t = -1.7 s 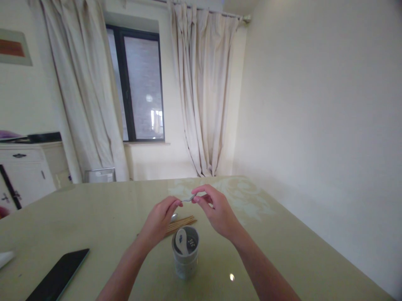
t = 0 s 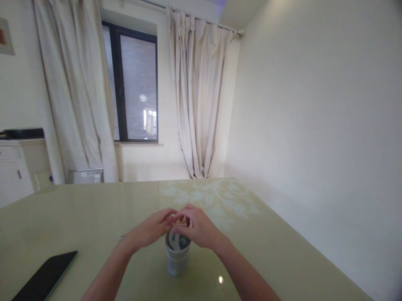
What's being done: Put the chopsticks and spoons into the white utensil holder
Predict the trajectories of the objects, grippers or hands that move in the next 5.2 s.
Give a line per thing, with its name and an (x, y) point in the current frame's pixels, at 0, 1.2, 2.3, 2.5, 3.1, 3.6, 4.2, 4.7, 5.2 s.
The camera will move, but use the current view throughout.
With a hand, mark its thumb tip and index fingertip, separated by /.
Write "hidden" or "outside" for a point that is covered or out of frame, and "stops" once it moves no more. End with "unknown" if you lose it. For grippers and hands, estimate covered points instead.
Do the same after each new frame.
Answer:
white ceramic soup spoon: (175, 238) (195, 199) (147, 218) (148, 218) (155, 217) stops
wooden chopstick: hidden hidden hidden hidden hidden (166, 230) (166, 220) (200, 192) (196, 210)
left hand: (174, 211)/(179, 215) (186, 203)/(187, 202) (141, 220)/(143, 221) (140, 221)/(143, 221) (160, 201)/(162, 200) (153, 237)/(156, 236) (167, 216)/(164, 223) (184, 202)/(185, 210) (154, 233)/(157, 233)
right hand: (175, 223)/(176, 220) (196, 192)/(200, 196) (186, 221)/(186, 228) (186, 222)/(186, 228) (190, 201)/(193, 212) (188, 228)/(183, 227) (191, 211)/(193, 212) (214, 179)/(209, 183) (197, 194)/(198, 196)

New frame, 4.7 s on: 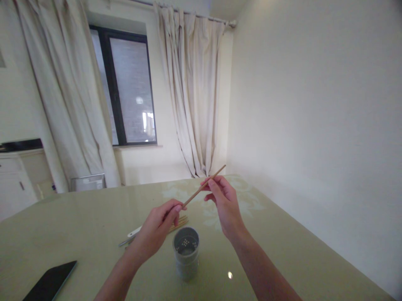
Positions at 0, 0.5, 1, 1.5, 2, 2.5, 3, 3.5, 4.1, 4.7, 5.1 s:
wooden chopstick: (196, 194) (193, 213) (186, 222) (186, 222) (186, 222) (186, 222) (186, 222) (186, 222) (186, 222) (186, 222) hidden
wooden chopstick: hidden hidden (167, 229) (184, 201) (196, 214) (188, 222) (188, 222) (188, 222) (188, 222) (188, 222) hidden
wooden chopstick: hidden hidden hidden hidden hidden (166, 231) (180, 199) (198, 211) (193, 218) (189, 224) hidden
wooden chopstick: hidden hidden hidden hidden hidden hidden hidden hidden (164, 229) (185, 200) (202, 200)
left hand: (180, 205)/(183, 213) (156, 237)/(159, 236) (162, 233)/(161, 236) (183, 210)/(178, 212) (158, 222)/(157, 229) (154, 238)/(155, 238) (173, 206)/(170, 210) (155, 226)/(156, 232) (150, 237)/(153, 239) (174, 208)/(173, 211) (189, 208)/(188, 207)
right hand: (210, 179)/(206, 183) (195, 196)/(196, 197) (189, 206)/(192, 216) (194, 192)/(194, 196) (201, 192)/(201, 195) (191, 205)/(189, 215) (193, 193)/(189, 194) (202, 192)/(204, 201) (195, 205)/(194, 212) (192, 194)/(188, 197) (206, 182)/(203, 190)

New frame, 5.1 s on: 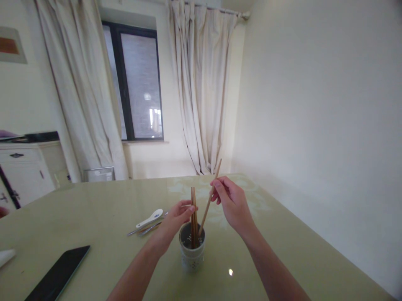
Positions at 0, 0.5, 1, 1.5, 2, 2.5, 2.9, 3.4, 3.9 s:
wooden chopstick: (210, 197) (199, 214) (198, 219) (198, 219) hidden hidden hidden hidden hidden
wooden chopstick: hidden hidden (175, 218) (175, 219) (175, 214) (197, 196) (206, 207) (199, 218) (199, 218)
left hand: (197, 205)/(194, 203) (202, 210)/(202, 212) (169, 220)/(171, 222) (166, 225)/(169, 223) (168, 220)/(169, 225) (190, 203)/(190, 207) (169, 221)/(174, 219) (161, 221)/(162, 225) (151, 226)/(153, 228)
right hand: (214, 179)/(211, 187) (199, 200)/(199, 202) (200, 208)/(198, 213) (198, 206)/(199, 213) (200, 199)/(203, 204) (207, 185)/(202, 189) (211, 186)/(210, 193) (200, 205)/(202, 214) (199, 203)/(202, 210)

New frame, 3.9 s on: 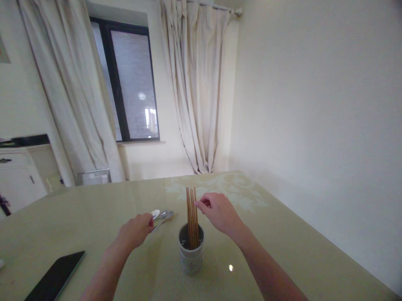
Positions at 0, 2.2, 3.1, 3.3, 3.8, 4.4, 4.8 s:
large metal spoon: (161, 222) (167, 215) (174, 205) (183, 200) (178, 199) (193, 214) (186, 226)
left hand: (147, 227)/(150, 230) (175, 224)/(176, 227) (178, 200)/(176, 200) (188, 205)/(186, 204) (177, 200)/(180, 205) (151, 219)/(154, 219) (150, 224)/(154, 222)
right hand: (195, 202)/(199, 210) (199, 197)/(202, 209) (197, 192)/(199, 197) (196, 191)/(195, 195) (184, 195)/(183, 187) (197, 194)/(196, 197) (186, 212)/(186, 215)

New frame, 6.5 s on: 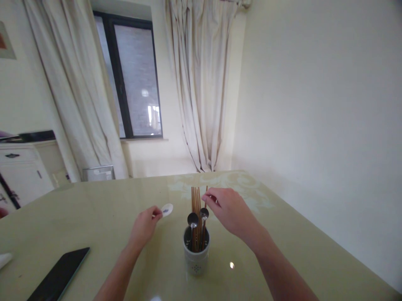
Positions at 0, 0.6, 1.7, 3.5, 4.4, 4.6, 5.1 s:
white utensil holder: (197, 253) (197, 253) (197, 253) (247, 227) (252, 215) stops
white ceramic soup spoon: (163, 212) (201, 213) (254, 210) stops
left hand: (159, 213)/(161, 216) (192, 200)/(192, 203) (190, 198)/(195, 203) (206, 280)/outside (184, 262)/(174, 283) (185, 261)/(174, 282) (187, 264)/(177, 288)
right hand: (205, 196)/(206, 206) (204, 194)/(202, 201) (198, 239)/(215, 202) (237, 228)/(250, 217) (244, 222)/(259, 213) stops

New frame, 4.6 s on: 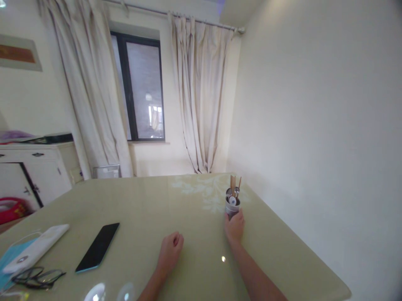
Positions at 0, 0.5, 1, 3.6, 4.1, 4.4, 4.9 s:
white utensil holder: (232, 207) (233, 209) (234, 208) (233, 208) (233, 208) (233, 208) (223, 211)
left hand: (184, 232)/(176, 245) (185, 235)/(178, 249) (185, 240)/(180, 252) unknown

